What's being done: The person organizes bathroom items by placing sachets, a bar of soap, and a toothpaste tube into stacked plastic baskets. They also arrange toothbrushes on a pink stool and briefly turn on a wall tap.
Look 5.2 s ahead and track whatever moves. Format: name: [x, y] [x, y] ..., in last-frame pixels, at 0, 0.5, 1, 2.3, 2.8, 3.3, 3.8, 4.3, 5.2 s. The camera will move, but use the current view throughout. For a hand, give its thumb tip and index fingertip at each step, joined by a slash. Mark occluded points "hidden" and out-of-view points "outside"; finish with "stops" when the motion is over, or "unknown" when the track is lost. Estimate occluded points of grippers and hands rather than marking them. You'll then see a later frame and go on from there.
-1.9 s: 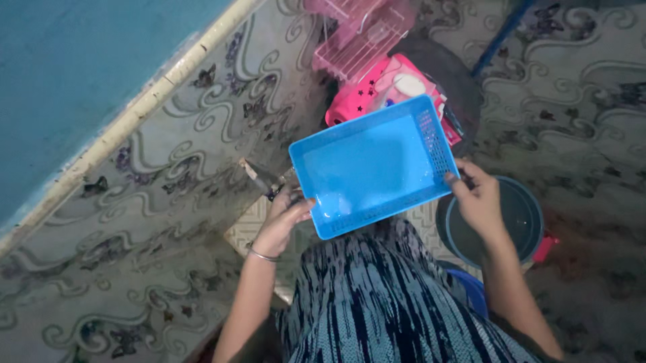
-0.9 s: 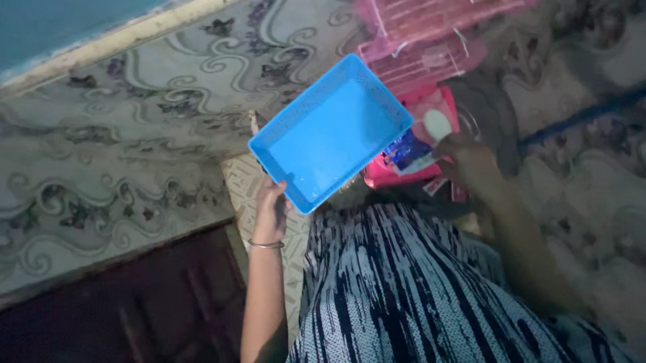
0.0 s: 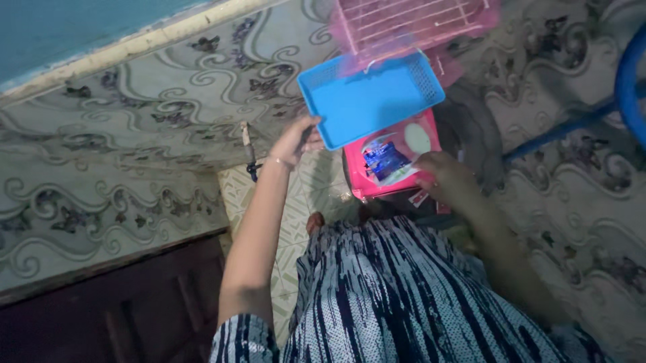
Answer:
blue plastic basket: [370, 98] [392, 77] [401, 78] stops
white Shinzui pouch with yellow-green flower: [394, 171] [394, 171] [394, 171] [394, 171] [374, 146] [367, 139] [361, 136] [350, 136] outside
white Shinzui pouches with red flowers: hidden hidden hidden hidden [391, 181] [392, 181] [391, 177] [411, 167] outside
left hand: [316, 120]/[322, 120] [338, 91]/[341, 92] [351, 91]/[352, 85] [321, 115]/[318, 107] [364, 154]/[362, 143] [358, 142]/[354, 140] [350, 144]/[347, 141] [333, 137]/[330, 132] outside
right hand: [418, 182]/[416, 166] [417, 184]/[414, 168] [413, 181]/[411, 167] [413, 181]/[408, 168] [409, 182]/[405, 172] [405, 174]/[407, 170] [405, 171]/[406, 166] [442, 159]/[441, 154] outside

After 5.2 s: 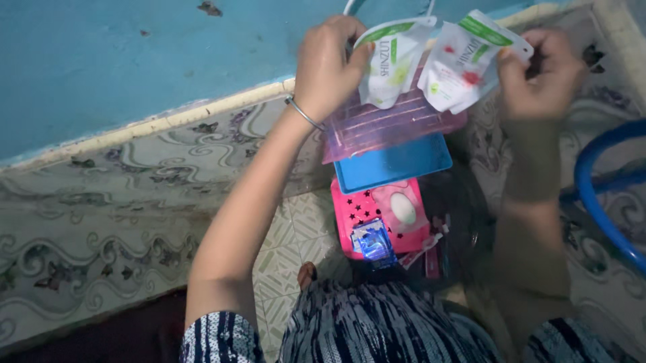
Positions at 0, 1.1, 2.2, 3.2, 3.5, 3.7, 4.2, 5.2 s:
white Shinzui pouch with yellow-green flower: [392, 61] [409, 86] [384, 78] [391, 78] [370, 70] [381, 69] [411, 66] [408, 61]
white Shinzui pouches with red flowers: [468, 63] [447, 82] [433, 79] [435, 73] [440, 74] [428, 86] [425, 96] [422, 89]
left hand: [368, 45]/[361, 43] [388, 75]/[380, 67] [364, 71]/[356, 65] [371, 71]/[361, 68] [351, 67]/[344, 60] [359, 61]/[354, 54] [386, 60]/[378, 54] [380, 71]/[375, 65]
right hand: [509, 51]/[517, 50] [461, 71]/[472, 59] [456, 77]/[464, 74] [449, 72]/[455, 74] [460, 72]/[462, 67] [450, 76]/[456, 77] [441, 82]/[453, 78] [439, 86]/[439, 83]

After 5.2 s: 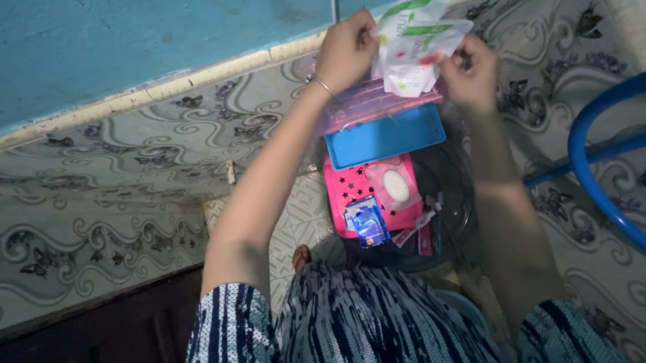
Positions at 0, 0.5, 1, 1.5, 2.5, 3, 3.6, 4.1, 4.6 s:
blue plastic basket: [385, 135] [385, 135] [385, 135] [386, 144] [414, 118] [406, 62] [401, 76] stops
white Shinzui pouch with yellow-green flower: [406, 25] [393, 41] hidden hidden hidden hidden hidden outside outside
white Shinzui pouches with red flowers: [420, 57] [418, 54] [414, 54] [409, 50] [267, 23] outside outside [459, 18] [462, 33]
left hand: [376, 37]/[370, 31] [399, 54]/[390, 31] [392, 45]/[380, 49] [384, 30]/[377, 38] outside outside outside outside [408, 18]/outside
right hand: [438, 53]/[439, 50] [442, 68]/[465, 47] [436, 127]/[436, 118] [442, 137]/[443, 144] [502, 132]/[500, 134] [485, 62]/[483, 66] [488, 4]/outside [491, 21]/[492, 22] [478, 33]/[481, 14]

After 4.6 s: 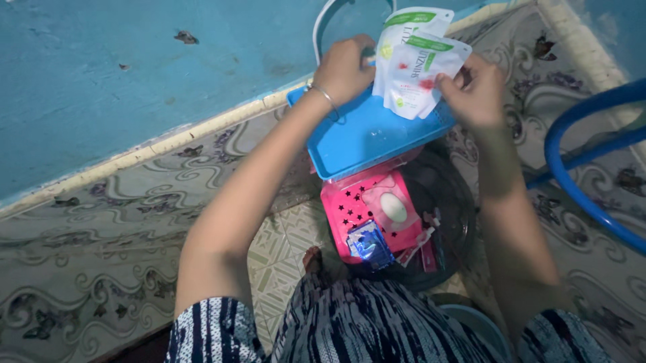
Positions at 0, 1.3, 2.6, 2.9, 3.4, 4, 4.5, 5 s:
blue plastic basket: [371, 119] [362, 115] [362, 120] [363, 115] [368, 106] [363, 92] [361, 93] [367, 101]
white Shinzui pouch with yellow-green flower: [406, 38] [392, 36] stops
white Shinzui pouches with red flowers: [424, 76] [413, 70] [444, 60] [465, 58] [444, 55] [424, 51] [444, 40] [432, 50]
left hand: [374, 67]/[373, 46] [302, 134]/[257, 105] [305, 137]/[277, 111] [303, 135]/[268, 106] [310, 125]/[277, 103] [309, 108]/[273, 90] [305, 112]/[271, 91] [306, 125]/[272, 95]
right hand: [438, 75]/[438, 59] [433, 71]/[431, 63] [461, 61]/[458, 60] [481, 63]/[479, 56] [460, 62]/[458, 51] [439, 51]/[433, 43] [462, 42]/[459, 37] [447, 51]/[448, 45]

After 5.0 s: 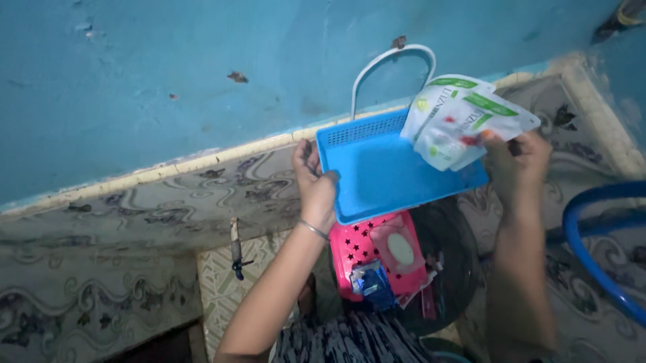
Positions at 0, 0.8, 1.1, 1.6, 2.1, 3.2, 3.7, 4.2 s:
blue plastic basket: [400, 164] [398, 161] [398, 160] [399, 197] stops
white Shinzui pouches with red flowers: [471, 129] [456, 137] [455, 146] [440, 160] stops
dark blue detergent sachet: [374, 285] [374, 285] [374, 285] [374, 285] [374, 285] [379, 298] [342, 293] [321, 306]
left hand: [335, 175]/[305, 141] [342, 165]/[311, 147] [343, 160]/[312, 145] [308, 212]/[274, 190] [350, 308]/[344, 289] [362, 309]/[367, 299] [326, 296]/[325, 294] [310, 312]/[309, 314]
right hand: [487, 134]/[487, 127] [471, 144]/[471, 134] [463, 154]/[474, 138] [533, 215]/[559, 204] [413, 307]/[416, 295] [397, 296]/[399, 291] [399, 297]/[399, 293] [400, 305]/[398, 299]

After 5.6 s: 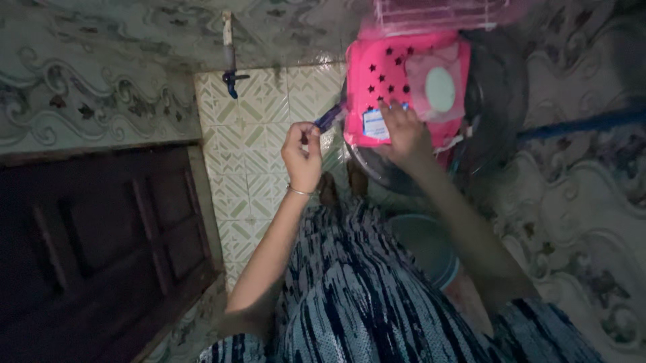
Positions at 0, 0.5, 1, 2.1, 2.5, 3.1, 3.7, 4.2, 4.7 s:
dark blue detergent sachet: [327, 119] [309, 116] [347, 126] hidden hidden outside hidden hidden hidden
small white and blue sachet: [381, 123] [354, 138] hidden hidden hidden hidden hidden hidden hidden
left hand: [315, 129]/[315, 130] [306, 128]/[306, 132] [334, 115]/[328, 116] outside outside outside outside outside outside
right hand: [379, 148]/[383, 104] [379, 148]/[379, 137] [419, 150]/[420, 140] unknown

